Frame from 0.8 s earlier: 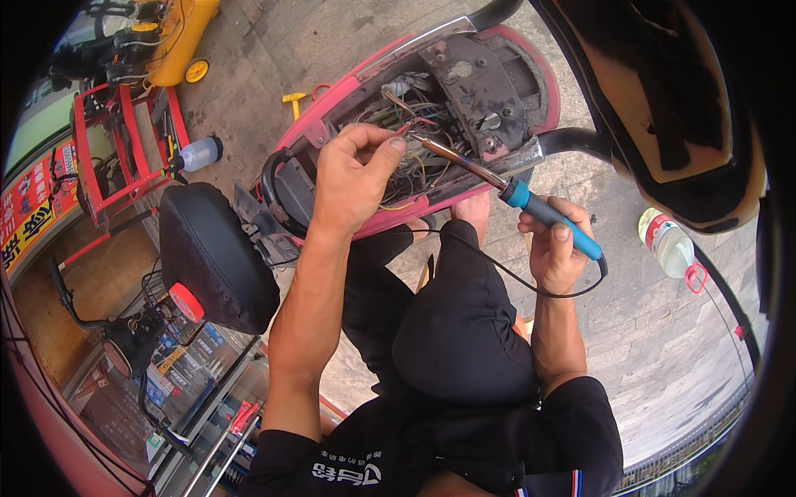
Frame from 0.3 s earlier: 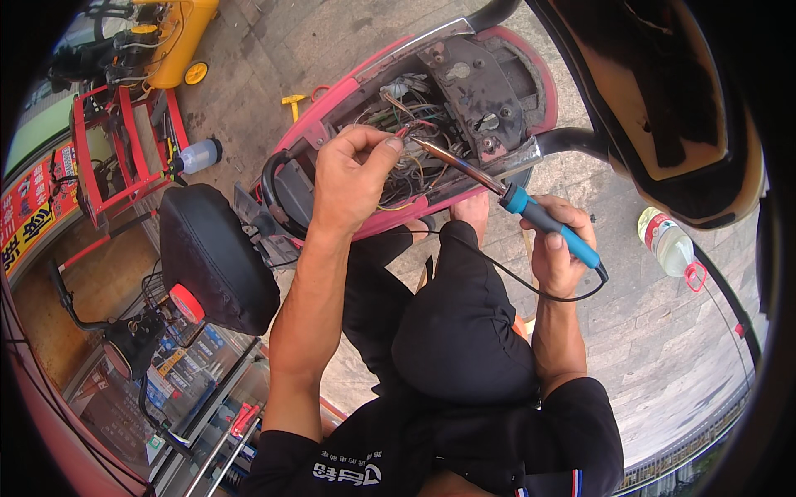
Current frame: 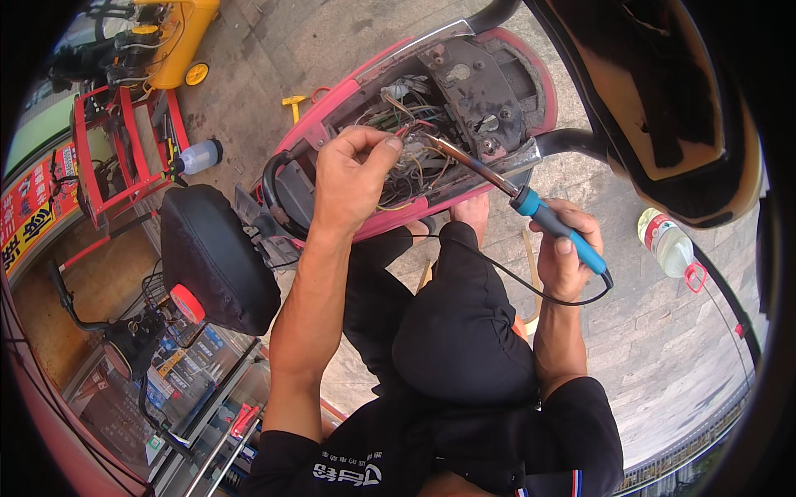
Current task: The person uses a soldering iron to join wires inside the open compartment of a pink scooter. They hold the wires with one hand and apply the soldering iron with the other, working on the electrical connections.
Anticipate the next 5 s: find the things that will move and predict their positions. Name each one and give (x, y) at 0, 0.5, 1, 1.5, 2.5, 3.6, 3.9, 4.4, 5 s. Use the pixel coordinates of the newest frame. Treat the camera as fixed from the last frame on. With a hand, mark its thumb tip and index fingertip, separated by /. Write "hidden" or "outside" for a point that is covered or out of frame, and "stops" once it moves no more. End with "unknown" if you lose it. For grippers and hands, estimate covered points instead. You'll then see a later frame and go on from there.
blue-handled soldering iron: (526, 200) (545, 206) (528, 205) (516, 204) (512, 202) (516, 198) stops
thin solder wire: (402, 134) (396, 138) (388, 143) (400, 137) (399, 139) (399, 135) stops
left hand: (394, 140)/(397, 144) (339, 141)/(341, 129) (359, 157)/(355, 145) (393, 148)/(385, 140) (393, 151)/(387, 142) (389, 145)/(382, 138) stops
right hand: (562, 245)/(562, 214) (580, 258)/(583, 222) (564, 253)/(564, 222) (549, 250)/(548, 224) (545, 247)/(547, 221) (554, 241)/(552, 211) stops

